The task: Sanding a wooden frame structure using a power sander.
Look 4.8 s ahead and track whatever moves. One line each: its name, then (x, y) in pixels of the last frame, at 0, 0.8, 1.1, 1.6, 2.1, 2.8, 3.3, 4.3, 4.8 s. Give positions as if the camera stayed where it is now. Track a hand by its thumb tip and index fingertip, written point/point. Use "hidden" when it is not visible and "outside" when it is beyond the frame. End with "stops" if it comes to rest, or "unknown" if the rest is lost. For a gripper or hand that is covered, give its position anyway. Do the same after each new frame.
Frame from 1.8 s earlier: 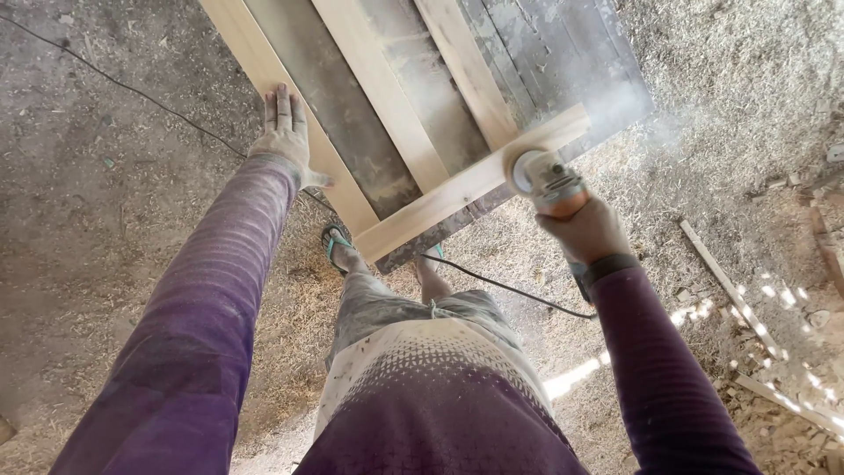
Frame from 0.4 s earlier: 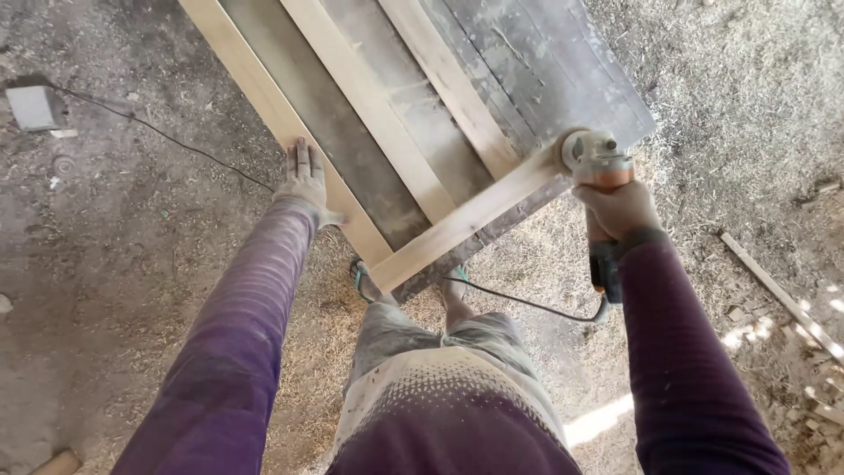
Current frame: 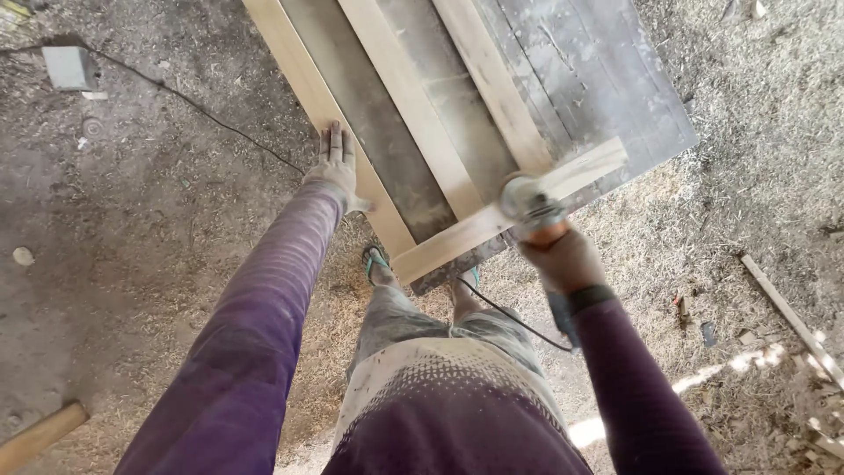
orange and black power sander: (542, 227) (323, 226) (203, 109) outside outside outside outside outside outside
black power cord: (514, 318) (514, 318) (259, 286) (145, 195) (121, 33) outside outside outside outside
left hand: (373, 210)/(343, 129) (243, 232)/(244, 217) (230, 272)/(271, 275) (146, 218)/(146, 235) (111, 89)/(119, 92) outside outside outside outside
right hand: (522, 246)/(536, 241) (301, 254)/(314, 232) (175, 112)/(201, 92) outside outside outside outside outside outside

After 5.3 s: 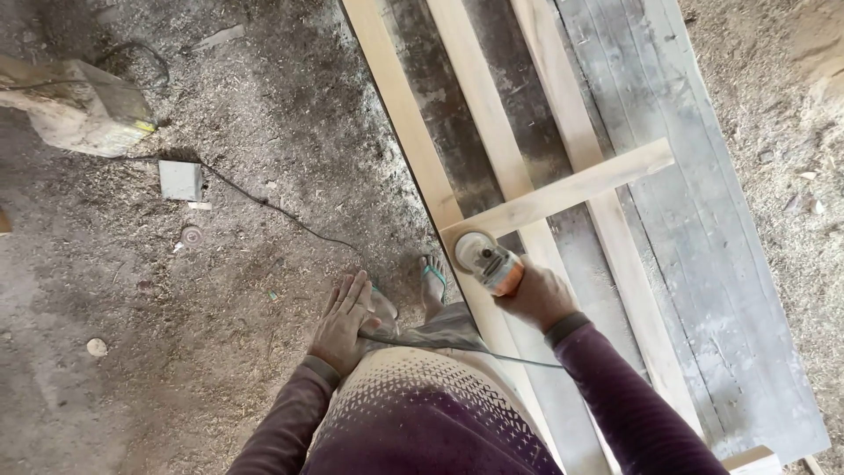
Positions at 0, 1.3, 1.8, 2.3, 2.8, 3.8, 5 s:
orange and black power sander: (500, 273) (680, 197) (681, 192) (625, 208) (544, 240) (491, 244) (566, 157)
black power cord: (422, 344) (509, 329) (504, 322) (495, 340) (438, 332) (416, 319) (368, 173)
left hand: (380, 320)/(365, 280) (444, 291)/(452, 247) (443, 292)/(450, 249) (439, 291)/(444, 249) (382, 313)/(370, 280) (360, 302)/(349, 270) (342, 163)/(337, 130)
right hand: (494, 294)/(509, 265) (657, 203)/(668, 202) (656, 201)/(665, 201) (604, 218)/(615, 213) (536, 259)/(558, 244) (488, 264)/(502, 252) (543, 154)/(562, 158)

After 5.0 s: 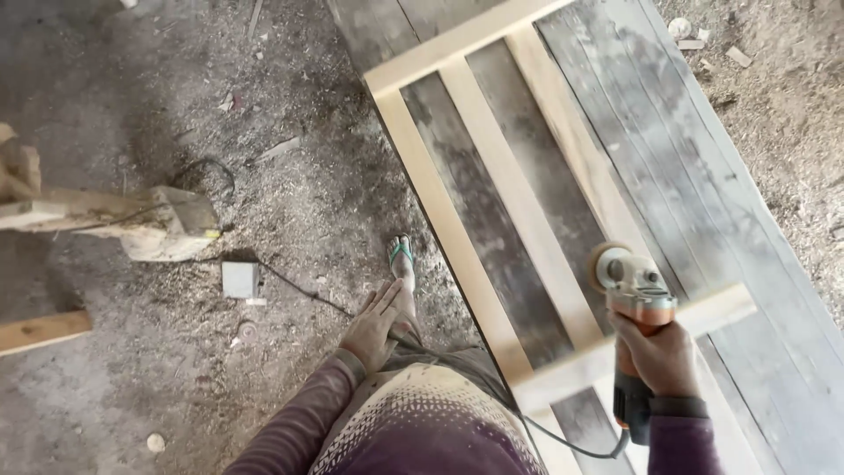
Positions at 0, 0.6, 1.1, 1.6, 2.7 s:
orange and black power sander: (638, 321) (563, 271) outside outside outside
slatted wooden frame: (567, 303) (567, 303) (567, 303) (562, 330) (719, 295)
black power cord: (442, 358) outside stops
left hand: (408, 323)/(402, 287) (338, 197)/(343, 187) (445, 284)/(490, 253) (462, 309)/(496, 298) (777, 185)/outside
right hand: (615, 319)/(632, 316) (536, 269)/(552, 264) outside outside outside

